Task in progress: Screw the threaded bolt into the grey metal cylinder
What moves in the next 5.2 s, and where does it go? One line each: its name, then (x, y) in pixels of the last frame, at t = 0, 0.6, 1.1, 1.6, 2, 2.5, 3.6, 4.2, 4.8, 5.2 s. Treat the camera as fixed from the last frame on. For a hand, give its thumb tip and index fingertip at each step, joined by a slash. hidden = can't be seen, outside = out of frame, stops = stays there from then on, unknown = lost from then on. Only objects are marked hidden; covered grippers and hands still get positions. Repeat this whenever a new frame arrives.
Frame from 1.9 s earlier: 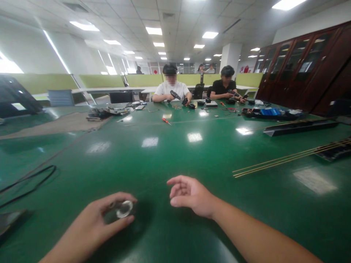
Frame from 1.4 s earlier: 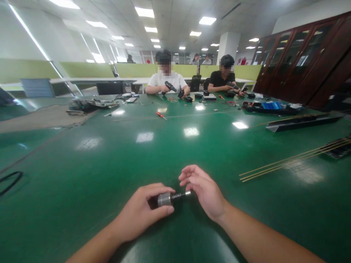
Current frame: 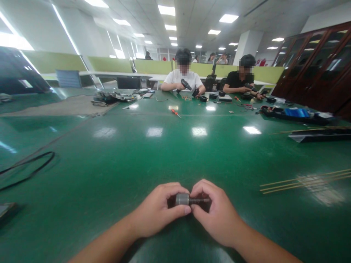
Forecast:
right hand: (196, 207)/(193, 205) (197, 208)/(196, 207) (199, 208)/(197, 206) (199, 210)/(197, 206) (199, 209)/(197, 205) (196, 209)/(196, 205) (196, 207)/(197, 206) (196, 207)/(199, 206) stops

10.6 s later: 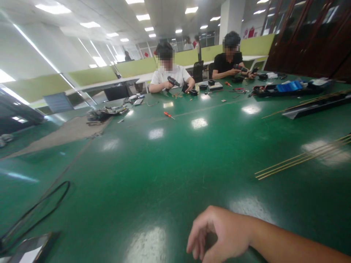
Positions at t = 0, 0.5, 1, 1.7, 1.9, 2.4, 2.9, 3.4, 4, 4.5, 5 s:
right hand: outside/(186, 256) outside/(187, 255) (196, 229)/(190, 207) (203, 207)/(196, 189) (203, 208)/(194, 192) (201, 207)/(193, 199) (199, 204)/(193, 201) (200, 204)/(196, 201) stops

